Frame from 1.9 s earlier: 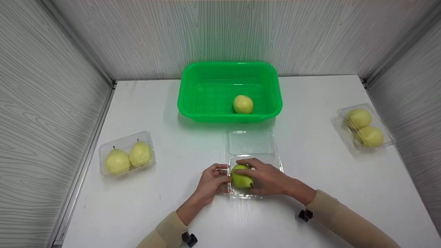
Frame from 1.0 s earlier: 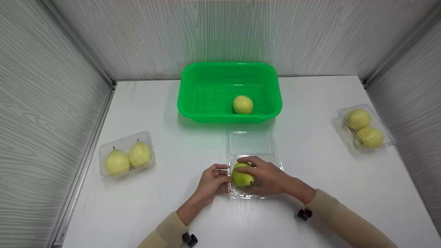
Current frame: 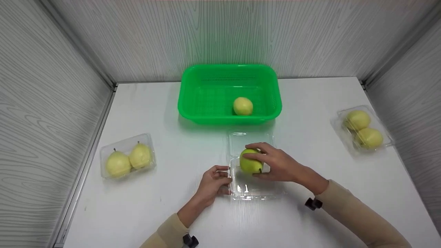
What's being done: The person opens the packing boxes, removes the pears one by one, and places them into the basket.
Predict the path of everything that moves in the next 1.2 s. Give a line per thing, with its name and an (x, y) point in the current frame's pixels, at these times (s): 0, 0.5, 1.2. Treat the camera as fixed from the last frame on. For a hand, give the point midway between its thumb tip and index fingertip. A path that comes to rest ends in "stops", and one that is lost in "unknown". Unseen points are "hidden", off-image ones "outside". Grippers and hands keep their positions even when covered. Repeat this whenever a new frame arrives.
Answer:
green pear: (251, 162) (253, 147) (251, 123)
right hand: (246, 163) (248, 149) (246, 124)

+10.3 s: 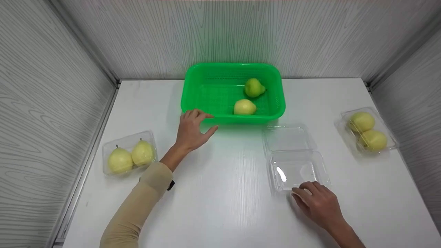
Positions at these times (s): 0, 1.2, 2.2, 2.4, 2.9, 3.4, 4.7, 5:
open clear plastic clamshell box: (294, 158) (308, 144) (310, 128) (309, 125) (309, 116) (307, 108) (307, 103) (307, 103)
right hand: (290, 188) (304, 171) (306, 150) (305, 146) (305, 136) (303, 126) (322, 118) (334, 122)

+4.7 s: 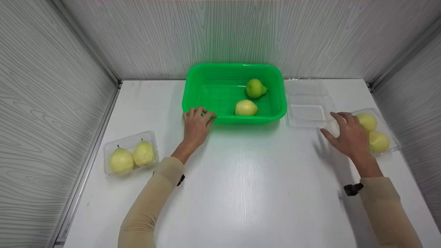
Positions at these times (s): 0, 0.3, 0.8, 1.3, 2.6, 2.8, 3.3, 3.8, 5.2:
clear plastic box with two yellow pears: (370, 133) (370, 133) (370, 133) (370, 133) (368, 140) (367, 144) (365, 150) (360, 156) (328, 163)
right hand: (324, 119) (335, 123) (352, 131) (360, 135) (362, 149) (362, 153) (362, 161) (358, 167) (331, 176)

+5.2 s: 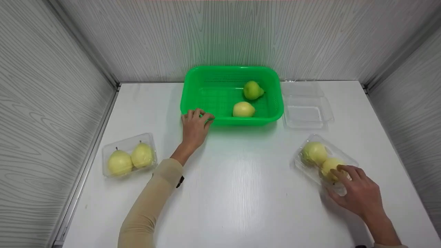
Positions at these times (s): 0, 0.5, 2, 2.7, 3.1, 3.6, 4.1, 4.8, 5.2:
clear plastic box with two yellow pears: (325, 163) (307, 163) (269, 165) (259, 165) stops
left hand: (211, 117) (211, 117) (211, 117) (211, 116) (210, 116) (209, 125) (215, 149) (228, 169) (238, 174)
right hand: (328, 175) (310, 177) (271, 180) (260, 180) (260, 180) (274, 178) (282, 172) stops

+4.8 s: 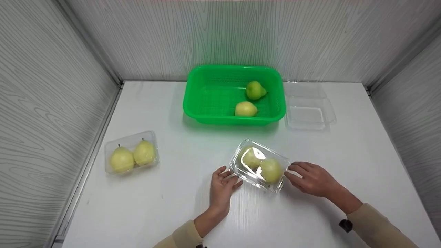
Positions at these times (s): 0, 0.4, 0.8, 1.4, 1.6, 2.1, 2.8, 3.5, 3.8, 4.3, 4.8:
left hand: (229, 168) (239, 173) (245, 175) (246, 176) (247, 176) (251, 174) (249, 173) (250, 173) (249, 173) (247, 177) (246, 177)
right hand: (284, 171) (286, 170) (283, 172) (282, 172) (282, 173) (280, 173) (278, 174) (278, 172) (278, 171) (279, 163) (282, 160)

